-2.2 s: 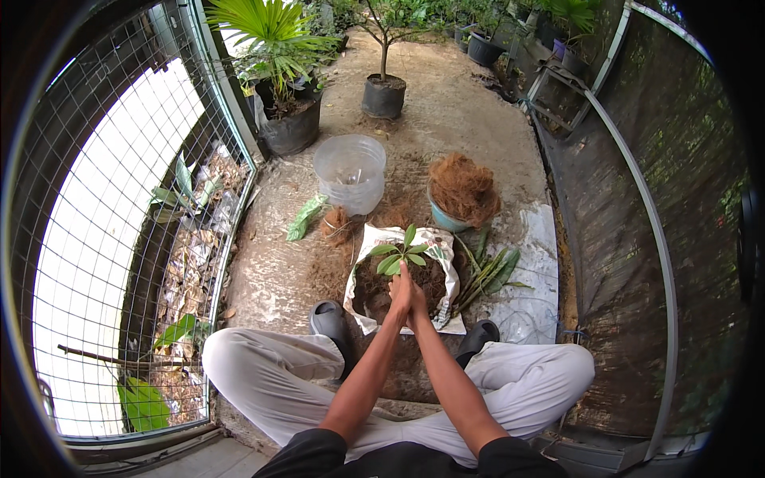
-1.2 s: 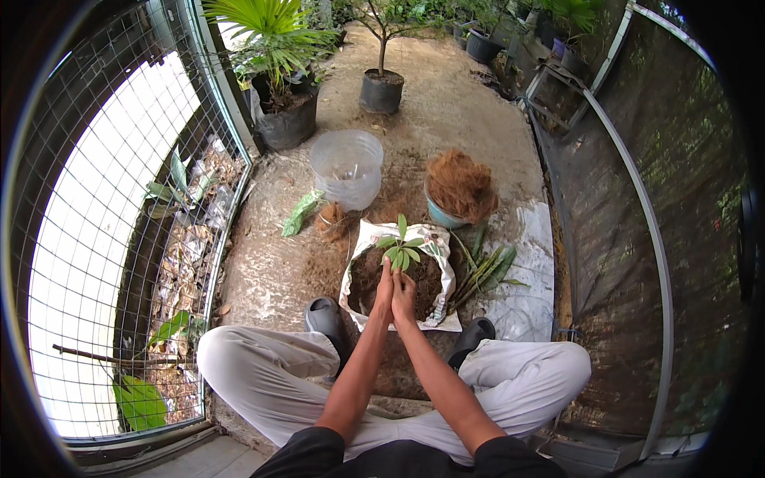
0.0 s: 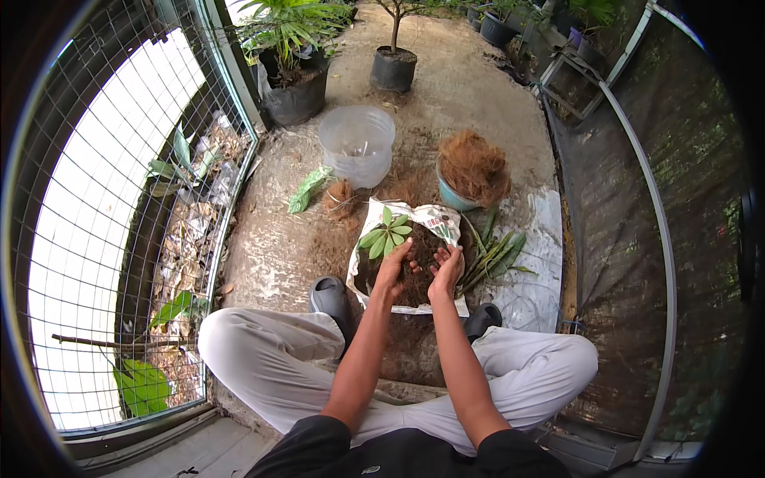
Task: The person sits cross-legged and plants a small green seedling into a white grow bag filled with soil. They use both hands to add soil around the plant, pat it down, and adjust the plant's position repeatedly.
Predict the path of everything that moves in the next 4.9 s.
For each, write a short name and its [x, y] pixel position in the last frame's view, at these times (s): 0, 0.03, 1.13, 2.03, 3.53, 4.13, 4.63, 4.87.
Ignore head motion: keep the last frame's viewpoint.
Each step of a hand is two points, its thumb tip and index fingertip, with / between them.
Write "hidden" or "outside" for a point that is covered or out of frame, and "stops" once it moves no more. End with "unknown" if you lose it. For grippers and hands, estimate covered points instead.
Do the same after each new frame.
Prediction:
small green seedling with soil root ball: [390, 240] [391, 236] [352, 234] [363, 240] [408, 237] [400, 234] [403, 228] [394, 228]
left hand: [408, 238]/[412, 245] [411, 241]/[409, 245] [373, 235]/[376, 229] [379, 238]/[387, 239] [417, 265]/[412, 259] [420, 251]/[416, 247] [422, 254]/[420, 249] [390, 233]/[413, 239]
right hand: [462, 246]/[450, 245] [464, 246]/[451, 245] [415, 288]/[423, 280] [435, 269]/[436, 275] [434, 257]/[435, 258] [439, 253]/[438, 245] [429, 252]/[427, 249] [431, 249]/[428, 247]

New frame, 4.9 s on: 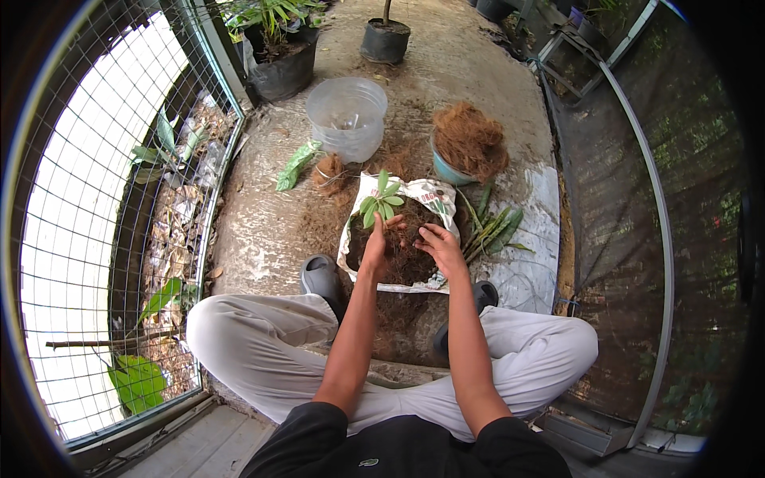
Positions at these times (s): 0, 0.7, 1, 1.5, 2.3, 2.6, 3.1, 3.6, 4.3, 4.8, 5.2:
small green seedling with soil root ball: [382, 208] [384, 203] [370, 205] [366, 211] [405, 215] [412, 219] [430, 220] [421, 221] [423, 219] [429, 221] [430, 220]
left hand: [378, 214]/[403, 219] [399, 218]/[410, 223] [391, 217]/[400, 219] [389, 224]/[392, 224] [409, 222]/[403, 234] [413, 225]/[394, 236] [427, 233]/[424, 221] [410, 244]/[413, 219] [416, 239]/[419, 221] [420, 239]/[422, 218] [426, 240]/[419, 218]
right hand: [423, 230]/[419, 227] [406, 231]/[409, 224] [398, 229]/[400, 222] [392, 233]/[401, 224] [405, 233]/[395, 236] [400, 241]/[389, 241] [420, 229]/[411, 228] [407, 238]/[400, 241] [412, 235]/[390, 231] [410, 235]/[389, 232] [417, 230]/[394, 221]

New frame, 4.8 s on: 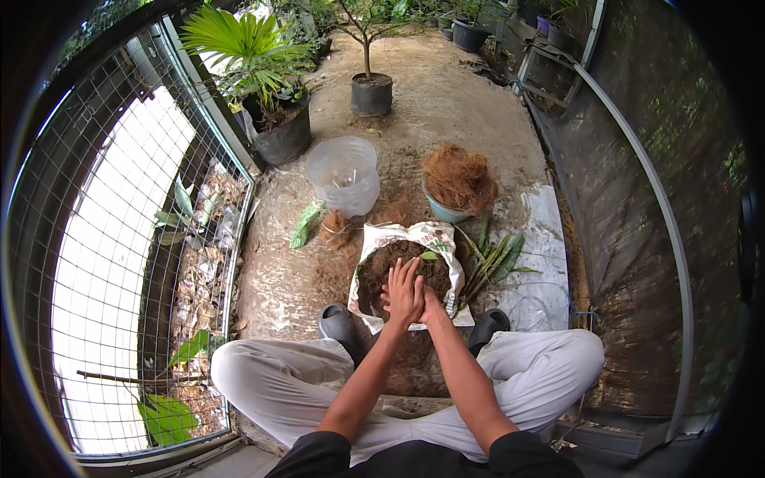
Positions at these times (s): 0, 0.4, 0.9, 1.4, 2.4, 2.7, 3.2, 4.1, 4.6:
small green seedling with soil root ball: [426, 259] [426, 258] [407, 248] [388, 271] [390, 261] [398, 259] [380, 270] [337, 274] [338, 272]
left hand: [417, 277]/[417, 258] [423, 277]/[415, 258] [403, 261]/[417, 270] [411, 270]/[418, 278] [423, 271]/[424, 262] [421, 265]/[433, 276] [399, 259]/[408, 272] [340, 257]/[354, 271] [347, 261]/[360, 275]
right hand: [411, 275]/[392, 275] [415, 270]/[394, 265] [411, 266]/[406, 264] [430, 265]/[429, 263] [441, 258]/[438, 257] [455, 259]/[448, 259] [446, 258]/[435, 255] [411, 316]/[425, 303] [408, 320]/[418, 304]

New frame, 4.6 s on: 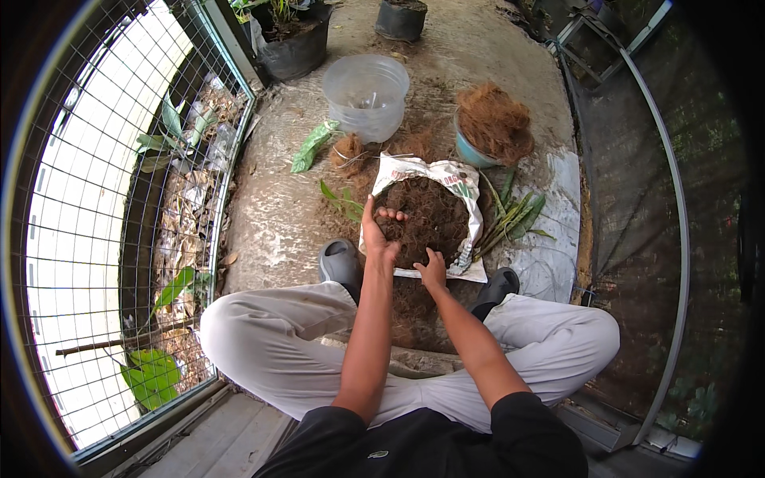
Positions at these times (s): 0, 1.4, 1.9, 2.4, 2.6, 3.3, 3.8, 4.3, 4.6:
small green seedling with soil root ball: [354, 208] [362, 209] [375, 210] [369, 212] [374, 213] [392, 213] [386, 204] [388, 202] [391, 199]
left hand: [366, 195]/[381, 214] [380, 202]/[389, 218] [403, 212]/[405, 209] [396, 214]/[396, 208] [402, 212]/[403, 209] [419, 206]/[420, 207] [416, 201]/[421, 203] [422, 199]/[425, 202] [424, 207]/[425, 209]
right hand: [415, 265]/[428, 248] [429, 261]/[437, 243] [431, 265]/[432, 249] [441, 248]/[444, 243] [448, 236]/[446, 230] [434, 214]/[440, 202] [424, 223]/[427, 208] [415, 226]/[431, 204] [414, 226]/[436, 204]

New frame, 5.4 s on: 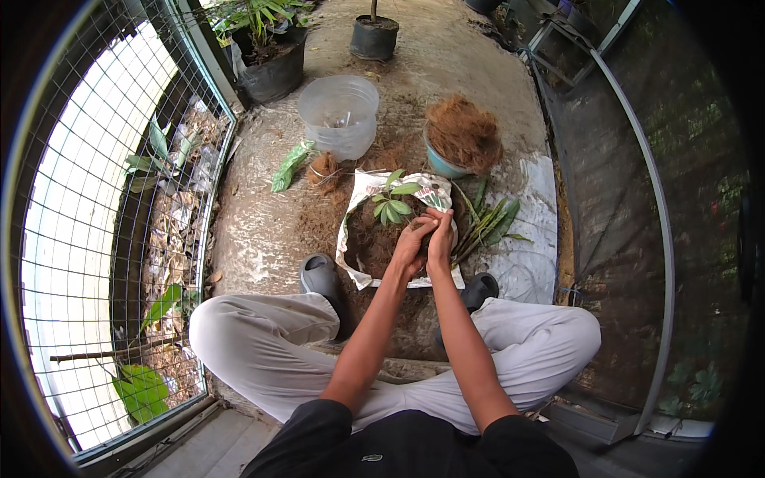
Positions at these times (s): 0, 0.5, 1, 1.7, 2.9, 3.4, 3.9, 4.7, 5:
small green seedling with soil root ball: [397, 204] [398, 204] [420, 216] [396, 216] [389, 223] [396, 212] [398, 214] [406, 211] [409, 212]
left hand: [434, 225]/[433, 223] [406, 213]/[425, 224] [410, 213]/[403, 222] [427, 250]/[433, 232] [430, 249]/[431, 242] [434, 249]/[434, 238] [430, 254]/[438, 235] [433, 252]/[442, 233] [439, 248]/[447, 222]
right hand: [451, 211]/[429, 209] [449, 208]/[424, 205] [441, 225]/[422, 231] [420, 235]/[406, 232] [444, 225]/[404, 221] [453, 221]/[407, 218] [449, 222]/[405, 225] [450, 218]/[413, 222] [447, 218]/[413, 220]

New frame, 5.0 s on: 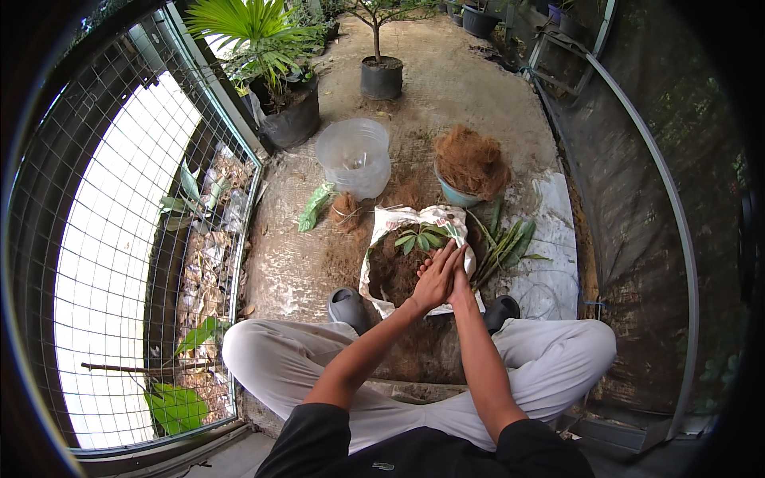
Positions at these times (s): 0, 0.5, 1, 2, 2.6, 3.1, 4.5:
small green seedling with soil root ball: [423, 241] [421, 245] [439, 238] [416, 259] [372, 240] [359, 242] [371, 246]
left hand: [453, 273]/[458, 248] [446, 282]/[458, 260] [442, 243]/[428, 232] [439, 267]/[440, 262] [382, 236]/[386, 232] [371, 238]/[374, 234] [383, 241]/[386, 238]
right hand: [459, 245]/[428, 249] [453, 252]/[427, 255] [446, 248]/[437, 243] [459, 260]/[460, 258] [456, 258]/[452, 260] [417, 286]/[440, 275] [433, 287]/[447, 279]

